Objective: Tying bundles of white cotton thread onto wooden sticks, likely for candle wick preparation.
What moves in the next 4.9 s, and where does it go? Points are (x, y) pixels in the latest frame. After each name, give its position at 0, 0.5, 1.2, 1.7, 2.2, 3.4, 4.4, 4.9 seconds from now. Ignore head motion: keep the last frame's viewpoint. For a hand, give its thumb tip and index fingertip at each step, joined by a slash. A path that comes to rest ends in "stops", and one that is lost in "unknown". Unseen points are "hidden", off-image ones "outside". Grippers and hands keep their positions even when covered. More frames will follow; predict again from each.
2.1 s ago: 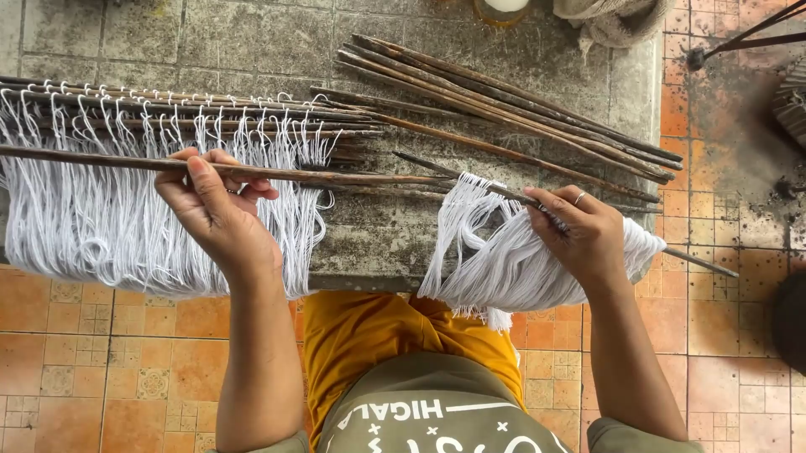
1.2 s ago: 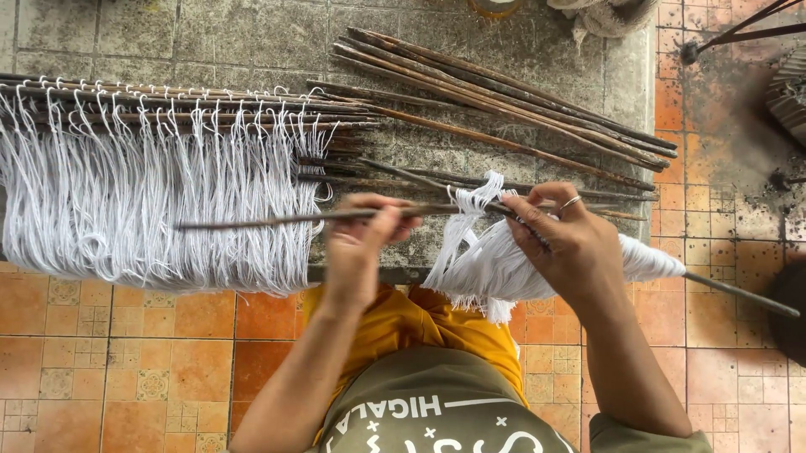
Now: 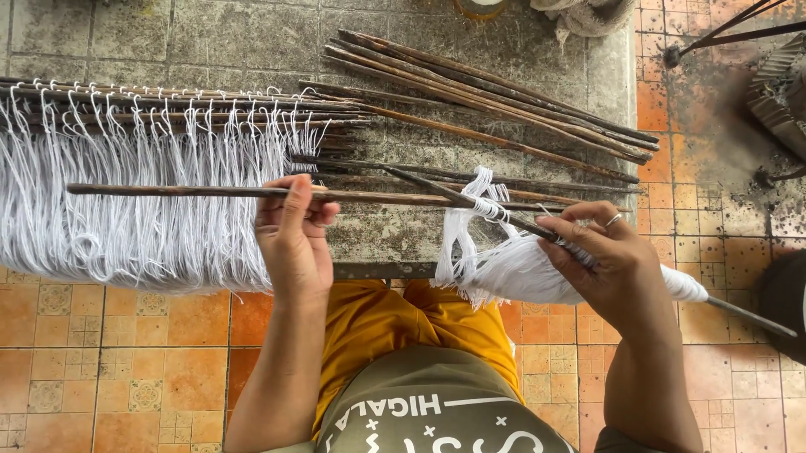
brown wooden stick: (327, 195) (363, 196) (159, 141) (142, 115) (103, 53) (489, 144) (468, 156) (466, 158)
dark stick with large white thread bundle: (573, 258) (560, 247) (596, 317) (543, 207) (523, 219) stops
left hand: (309, 184)/(302, 185) (322, 191)/(318, 195) (95, 184)/(100, 169) unknown
right hand: (548, 247)/(543, 224) (527, 234)/(530, 214) (554, 371)/(527, 343) (478, 176)/(475, 148) (349, 322)/(338, 305) (492, 159)/(481, 145) (460, 181)/(464, 157) (458, 183)/(463, 160)

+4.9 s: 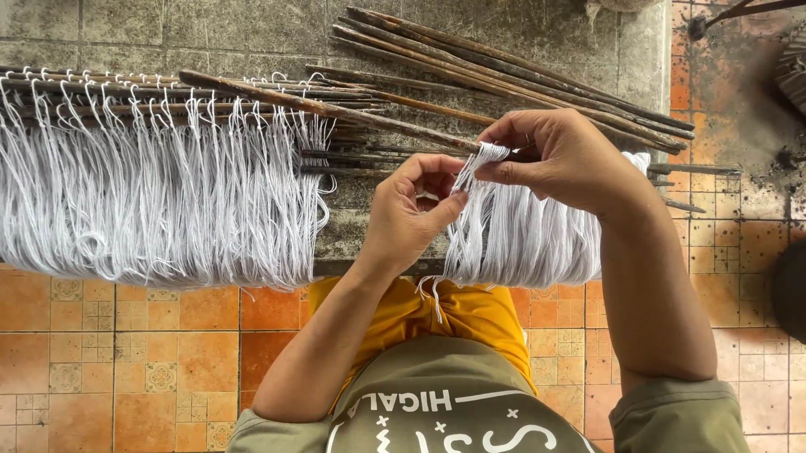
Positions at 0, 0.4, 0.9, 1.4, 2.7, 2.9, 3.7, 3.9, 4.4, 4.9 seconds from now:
brown wooden stick: (486, 150) (488, 149) (485, 144) (480, 145) (480, 147) (479, 147) (475, 146) (475, 146) (486, 193) (430, 178)
left hand: (469, 195)/(457, 173) (465, 191)/(455, 183) (464, 192)/(457, 188) (469, 190)/(462, 187) (472, 198)/(462, 185) (480, 207)/(472, 192) (472, 199)/(466, 200) (469, 197)/(464, 199) (442, 210)/(436, 173) (390, 204)/(377, 168)
right hand: (477, 178)/(482, 152) (477, 179)/(482, 149) (476, 178)/(479, 147) (469, 180)/(473, 147) (477, 186)/(482, 150) (473, 186)/(477, 149) (471, 184)/(471, 148) (471, 184)/(471, 147) (477, 210)/(469, 187) (564, 160)/(557, 150)

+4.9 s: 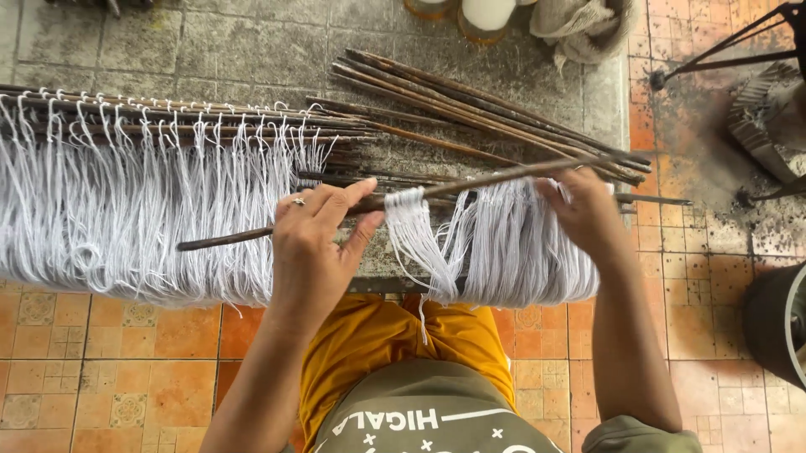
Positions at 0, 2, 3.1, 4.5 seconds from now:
brown wooden stick: (416, 195) hidden (476, 185) hidden
dark stick with large white thread bundle: (526, 220) outside (552, 400) (493, 219)
right hand: (535, 185)/(530, 177) outside (709, 430)/(703, 390) (494, 198)/(486, 162)

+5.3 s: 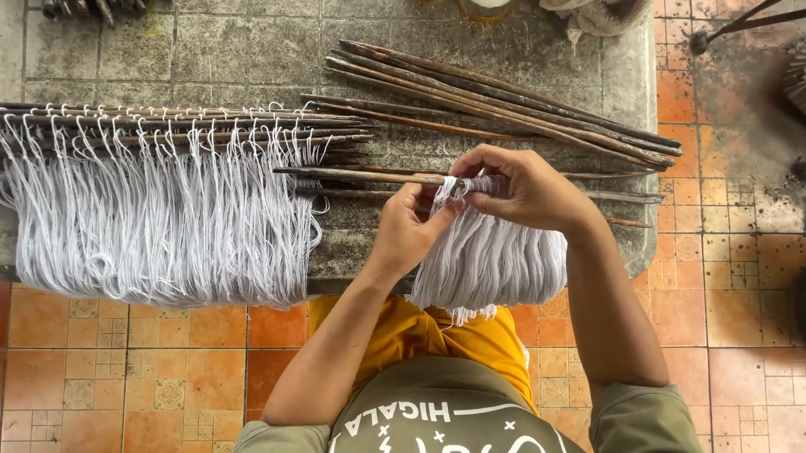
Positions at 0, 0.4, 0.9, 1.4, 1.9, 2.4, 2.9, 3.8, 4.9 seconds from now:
left hand: (458, 208)/(450, 196) (442, 209)/(437, 207) (447, 208)/(438, 198) (434, 214)/(434, 211) (425, 203)/(431, 200) (417, 341)/(407, 322) (426, 208)/(415, 200) (405, 206)/(401, 203) (415, 206)/(409, 202)
right hand: (464, 201)/(452, 178) (467, 204)/(455, 175) (450, 209)/(442, 183) (451, 208)/(441, 184) (440, 202)/(435, 195) (446, 192)/(416, 170) (414, 191)/(408, 171) stops

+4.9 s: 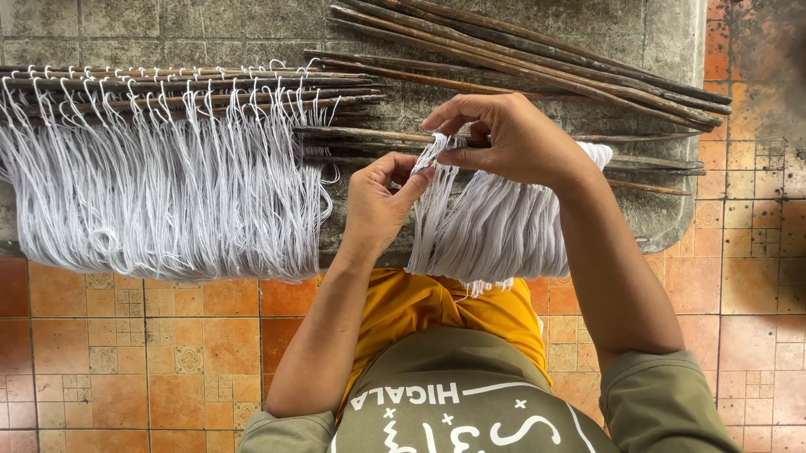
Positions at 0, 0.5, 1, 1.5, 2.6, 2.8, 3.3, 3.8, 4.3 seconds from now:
left hand: (433, 173)/(427, 169) (447, 176)/(433, 161) (440, 175)/(425, 167) (438, 179)/(432, 174) (443, 171)/(440, 174) (451, 177)/(447, 171) (444, 173)/(435, 175) (432, 172)/(429, 165) (450, 183)/(453, 186)
right hand: (431, 162)/(426, 130) (433, 160)/(429, 130) (437, 162)/(433, 129) (445, 164)/(438, 127) (452, 166)/(438, 128) (455, 164)/(441, 130) (452, 171)/(438, 132) (457, 169)/(449, 160) (469, 183)/(441, 147)

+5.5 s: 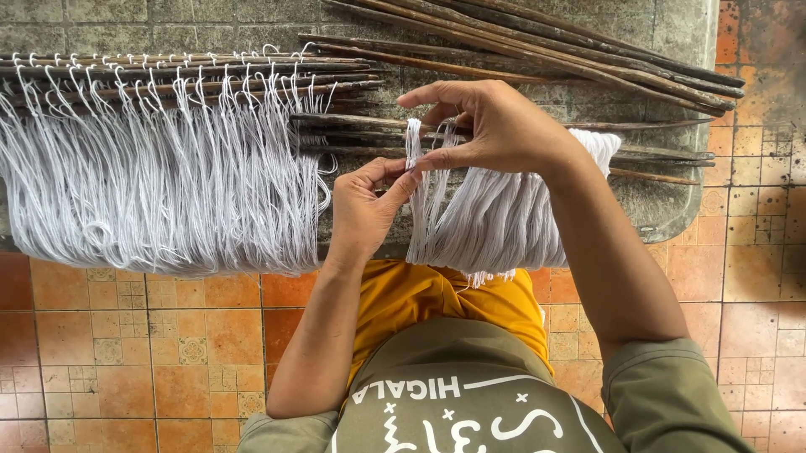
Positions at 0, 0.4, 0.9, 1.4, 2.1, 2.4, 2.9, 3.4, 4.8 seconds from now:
dark stick with large white thread bundle: (516, 185) (517, 184) (517, 185) (517, 185) (517, 185) (516, 185) (518, 188) (527, 185) (647, 241)
thin orange-brown wooden stick: (504, 76) (504, 76) (504, 76) (504, 76) (504, 76) (504, 76) (504, 76) (504, 76) outside
left hand: (421, 175)/(418, 164) (410, 170)/(410, 159) (422, 166)/(418, 159) (421, 160)/(416, 164) (439, 167)/(428, 163) (439, 163)/(423, 160) (447, 166)/(442, 164) (445, 171)/(441, 173) outside
right hand: (422, 167)/(400, 109) (425, 153)/(404, 109) (426, 152)/(404, 109) (428, 152)/(408, 108) (434, 156)/(420, 115) (443, 157)/(425, 111) (447, 151)/(431, 114) (464, 162)/(456, 128) (605, 229)/(591, 204)

